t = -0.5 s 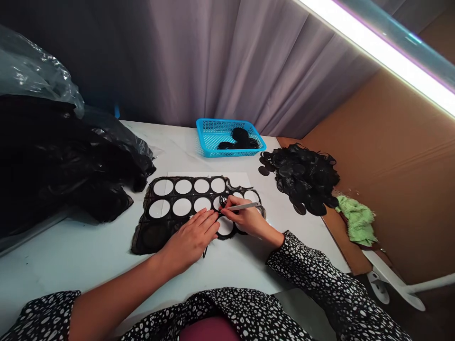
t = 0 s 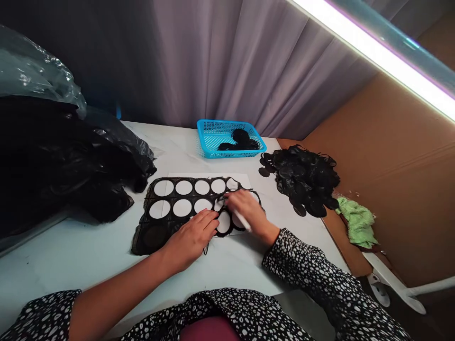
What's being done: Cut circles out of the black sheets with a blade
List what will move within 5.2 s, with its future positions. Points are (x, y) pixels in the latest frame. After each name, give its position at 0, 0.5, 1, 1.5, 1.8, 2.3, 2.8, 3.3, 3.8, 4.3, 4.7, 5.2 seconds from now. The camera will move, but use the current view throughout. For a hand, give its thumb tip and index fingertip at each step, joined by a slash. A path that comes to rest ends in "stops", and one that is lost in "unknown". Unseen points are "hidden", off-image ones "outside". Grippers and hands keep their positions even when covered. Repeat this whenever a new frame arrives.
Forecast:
white-handled blade: (240, 217) (303, 198) (339, 215) (303, 210) (258, 228) (255, 233) (274, 193) (295, 193) (230, 210) (221, 240) (240, 174) (228, 189)
bunch of thin black rings: (222, 201) (269, 192) (331, 217) (282, 215) (256, 213) (254, 215) (263, 195) (274, 191) (225, 198) (212, 205) (236, 170) (211, 188)
left hand: (216, 231)/(220, 227) (231, 215)/(236, 211) (273, 200)/(274, 189) (228, 221)/(231, 214) (219, 248)/(231, 232) (212, 243)/(228, 234) (213, 242)/(228, 232) (202, 235)/(208, 221) (200, 237)/(210, 219) (199, 238)/(212, 221) (199, 226)/(208, 211) (201, 216)/(208, 202)
right hand: (231, 202)/(230, 206) (283, 190)/(284, 193) (346, 211)/(338, 209) (282, 205)/(285, 213) (237, 231)/(244, 235) (235, 232)/(239, 236) (263, 200)/(259, 201) (278, 184)/(280, 186) (210, 215)/(212, 220) (209, 219)/(210, 223) (226, 175)/(234, 180) (210, 195)/(216, 199)

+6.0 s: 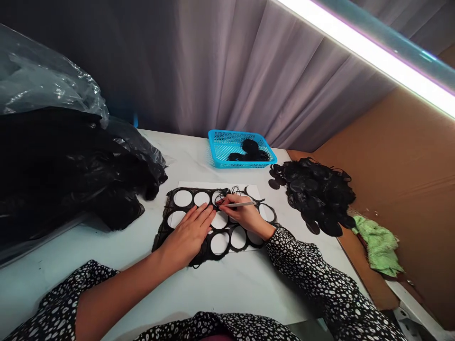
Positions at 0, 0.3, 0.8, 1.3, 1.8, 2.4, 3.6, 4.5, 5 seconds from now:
white-handled blade: (238, 205) (239, 206) (279, 165) (251, 196) (220, 198) (220, 201) (305, 192) (293, 209) (306, 218)
bunch of thin black rings: (221, 199) (221, 199) (262, 162) (235, 200) (201, 198) (201, 198) (282, 181) (263, 209) (270, 217)
left hand: (209, 227)/(219, 213) (208, 228)/(218, 213) (206, 229)/(218, 214) (197, 226)/(203, 214) (195, 230)/(203, 217) (196, 231)/(203, 218) (211, 199)/(207, 210) (248, 193)/(261, 189) (276, 217)/(280, 213)
right hand: (220, 207)/(223, 211) (221, 207)/(224, 211) (262, 161)/(267, 170) (240, 194)/(242, 197) (200, 206)/(209, 209) (200, 208)/(205, 211) (289, 177)/(291, 175) (285, 210)/(282, 214) (310, 229)/(295, 233)

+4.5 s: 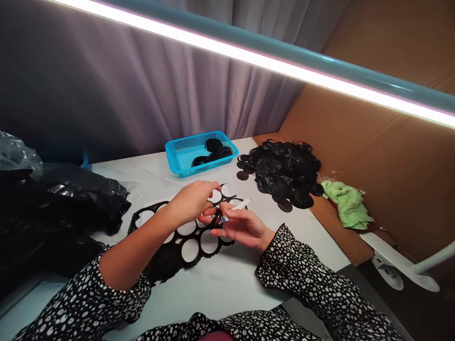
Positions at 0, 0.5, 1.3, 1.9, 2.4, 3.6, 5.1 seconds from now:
black sheet with circular holes: (188, 233) (188, 233) (188, 233) (188, 233) (188, 229) (208, 214) (195, 227)
white-handled blade: (237, 208) (241, 217) (243, 240) (240, 205) (303, 184) (323, 178) (231, 248)
bunch of thin black rings: (218, 214) (214, 224) (213, 226) (219, 213) (288, 181) hidden (222, 231)
left hand: (205, 201)/(220, 192) (224, 220)/(234, 213) (217, 218)/(224, 199) (228, 220)/(226, 214) (247, 218)/(240, 199) (226, 185)/(225, 179) (204, 279)/(209, 254)
right hand: (227, 213)/(231, 216) (238, 230)/(237, 234) (238, 262)/(238, 257) (240, 200)/(242, 209) (312, 175)/(312, 181) (330, 173)/(324, 181) (211, 255)/(216, 257)

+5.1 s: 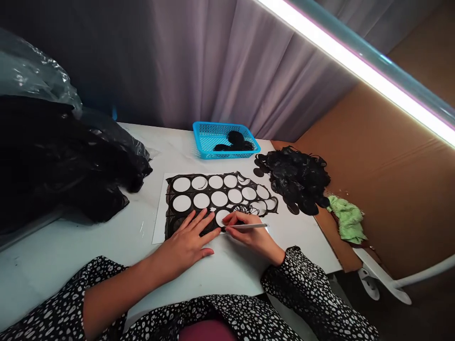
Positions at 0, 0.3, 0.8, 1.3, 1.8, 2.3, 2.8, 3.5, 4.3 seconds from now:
white-handled blade: (247, 226) (245, 233) (271, 191) (235, 218) (244, 190) (224, 188) (216, 203) (239, 160) (199, 207)
bunch of thin black rings: (241, 210) (241, 212) (250, 185) (223, 211) (234, 199) (220, 181) (216, 191) (224, 169) (191, 193)
left hand: (213, 250)/(221, 230) (213, 250)/(221, 230) (211, 248)/(222, 228) (194, 258)/(204, 236) (192, 258)/(201, 236) (185, 241)/(189, 224) (193, 245)/(196, 223) (188, 245)/(195, 225) (180, 241)/(184, 228)
right hand: (227, 228)/(232, 231) (226, 232)/(226, 234) (250, 187)/(254, 193) (212, 223)/(222, 226) (248, 188)/(244, 195) (203, 195)/(209, 197) (201, 210)/(205, 213) (220, 162)/(227, 166) (180, 217)/(187, 218)

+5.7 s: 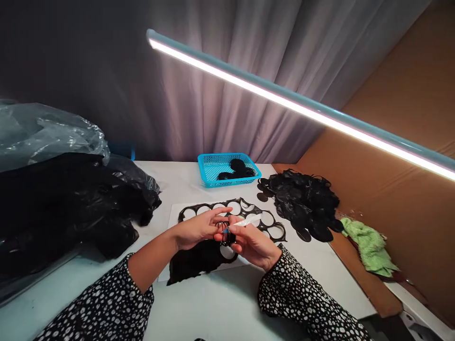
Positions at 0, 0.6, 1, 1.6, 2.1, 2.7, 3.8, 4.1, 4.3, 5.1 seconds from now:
black sheet with circular holes: (219, 235) (219, 235) (219, 235) (219, 235) (219, 235) (219, 235) (217, 229) (216, 229) (222, 219) (227, 221)
white-handled blade: (244, 224) (248, 240) (260, 217) (244, 217) (246, 218) (268, 212) (275, 200) (280, 200) (284, 195) (236, 229)
bunch of thin black rings: (228, 234) (218, 229) (225, 218) (225, 215) (224, 216) (227, 176) stops
left hand: (228, 234)/(236, 211) (222, 219)/(231, 198) (229, 213)/(231, 200) (219, 205)/(219, 193) (221, 202)/(221, 192) (224, 155)/(222, 153) (201, 206)/(197, 204) (201, 202)/(199, 204) (207, 193)/(204, 195) (214, 275)/(220, 251)
right hand: (228, 226)/(235, 230) (229, 256)/(234, 257) (246, 219)/(250, 225) (247, 215)/(249, 219) (247, 215)/(249, 220) (246, 210)/(246, 216) (254, 197)/(258, 203) (260, 194)/(266, 200) (264, 188)/(269, 195) (221, 242)/(229, 245)

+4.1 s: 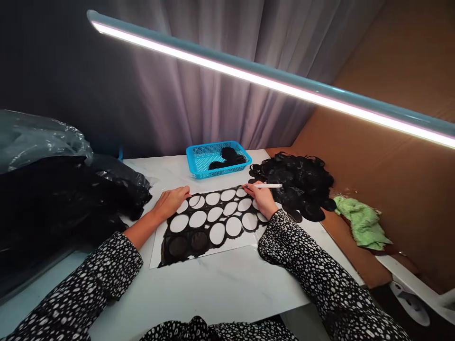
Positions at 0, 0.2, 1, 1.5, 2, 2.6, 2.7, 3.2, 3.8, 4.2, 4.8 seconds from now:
black sheet with circular holes: (207, 219) (213, 209) (216, 211) stops
white-handled blade: (267, 186) (271, 180) (221, 218) (219, 254) (214, 208) (201, 227) (201, 226) (205, 231) (201, 227) (201, 229) (204, 248)
left hand: (190, 195)/(188, 197) (196, 186)/(194, 187) (202, 262)/(208, 239) (202, 262)/(206, 238) (187, 261)/(192, 237) (180, 266)/(186, 247) (180, 265)/(186, 247) (179, 264)/(185, 247) (178, 263)/(185, 248) stops
right hand: (247, 182)/(253, 187) (251, 176)/(258, 181) (207, 231)/(214, 233) (205, 240)/(206, 244) (201, 214)/(203, 217) (185, 240)/(192, 241) (185, 239)/(192, 240) (188, 240)/(189, 243) (184, 241)/(190, 243) (185, 240)/(190, 243) (189, 233)/(187, 238)

